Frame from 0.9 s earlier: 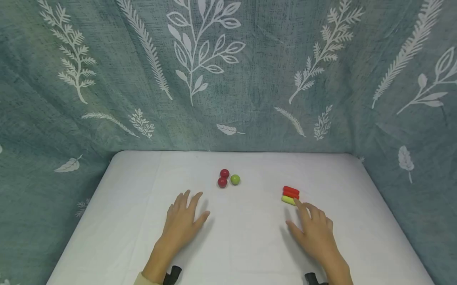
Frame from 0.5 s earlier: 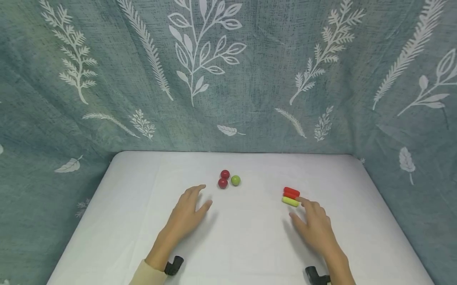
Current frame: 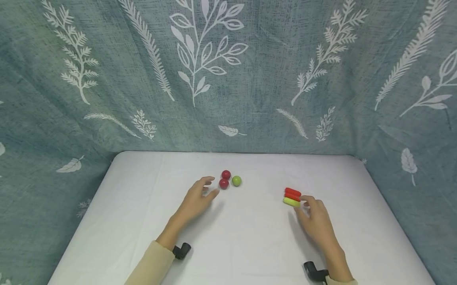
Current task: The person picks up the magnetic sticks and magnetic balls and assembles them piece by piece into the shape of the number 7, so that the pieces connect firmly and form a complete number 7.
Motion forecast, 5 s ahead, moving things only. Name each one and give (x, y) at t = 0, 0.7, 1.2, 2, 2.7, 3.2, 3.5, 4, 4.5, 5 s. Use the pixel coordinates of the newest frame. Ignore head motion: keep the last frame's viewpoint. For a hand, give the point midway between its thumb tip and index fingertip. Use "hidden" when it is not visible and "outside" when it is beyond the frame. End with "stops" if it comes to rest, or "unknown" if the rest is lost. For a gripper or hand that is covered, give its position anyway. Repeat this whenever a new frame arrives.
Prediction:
red magnetic ball: (224, 184) (224, 184) (223, 181) (223, 181) (222, 183) (216, 193) (213, 199) stops
yellow-green magnetic stick: (291, 202) (291, 202) (290, 200) (290, 201) (289, 202) (276, 202) (262, 202) (246, 205) (233, 204) (229, 203)
left hand: (222, 182) (228, 179) (228, 179) (228, 179) (227, 180) (221, 190) (219, 196) stops
right hand: (301, 201) (300, 200) (298, 200) (298, 201) (297, 203) (284, 202) (270, 203) (254, 204) (243, 203) (237, 202)

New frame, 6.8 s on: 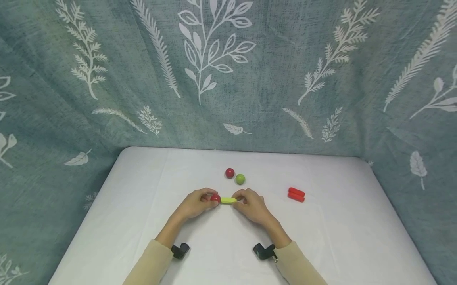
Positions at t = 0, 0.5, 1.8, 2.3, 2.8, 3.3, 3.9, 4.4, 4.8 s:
green magnetic ball: (240, 179) (240, 179) (240, 179) (241, 179) (241, 180) (242, 181) (247, 194) (246, 200) (244, 202)
right hand: (238, 198) (238, 198) (245, 177) (245, 177) (246, 178) (247, 179) (251, 192) (251, 198) (249, 199)

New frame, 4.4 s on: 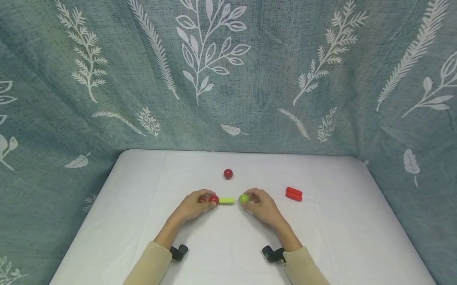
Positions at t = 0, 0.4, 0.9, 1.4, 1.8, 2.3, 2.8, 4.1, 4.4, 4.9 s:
left hand: (221, 197) (221, 197) (222, 197) (222, 197) (222, 196) (230, 196) stops
right hand: (248, 197) (247, 199) (244, 199) (244, 199) (244, 199) (244, 199) (244, 198) (287, 204) (299, 198) (301, 195)

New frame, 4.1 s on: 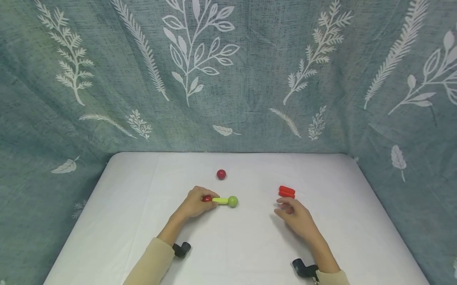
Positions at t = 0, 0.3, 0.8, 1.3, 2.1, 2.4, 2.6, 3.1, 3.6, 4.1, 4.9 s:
red magnetic stick: (286, 195) (286, 195) (286, 195) (286, 197) (284, 197) (274, 201) (264, 204) (242, 215) (224, 228) (220, 236) (219, 237)
right hand: (280, 203) (292, 196) (294, 193) (294, 197) (292, 198) (282, 200) (273, 203) (251, 213) (234, 223) (228, 230) (228, 230)

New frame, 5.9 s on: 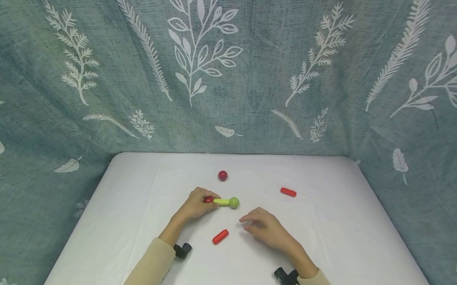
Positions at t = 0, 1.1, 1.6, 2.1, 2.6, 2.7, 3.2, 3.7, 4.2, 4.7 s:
red magnetic stick: (288, 192) (288, 192) (288, 192) (288, 191) (287, 191) (287, 191) (286, 192) (281, 193) (270, 197) (261, 202)
right hand: (247, 221) (284, 203) (294, 189) (290, 188) (290, 188) (290, 188) (289, 189) (282, 191) (272, 195) (264, 199)

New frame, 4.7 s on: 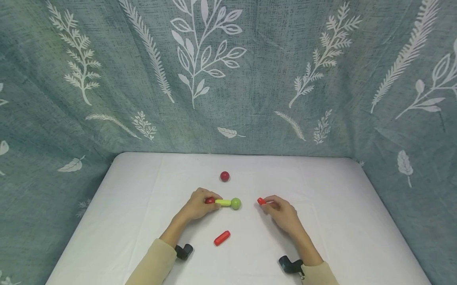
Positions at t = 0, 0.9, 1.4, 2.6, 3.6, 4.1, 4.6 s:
red magnetic stick: (264, 204) (255, 209) (250, 212) (238, 219) (235, 218) stops
right hand: (267, 200) (258, 204) (254, 207) (242, 214) (240, 214) stops

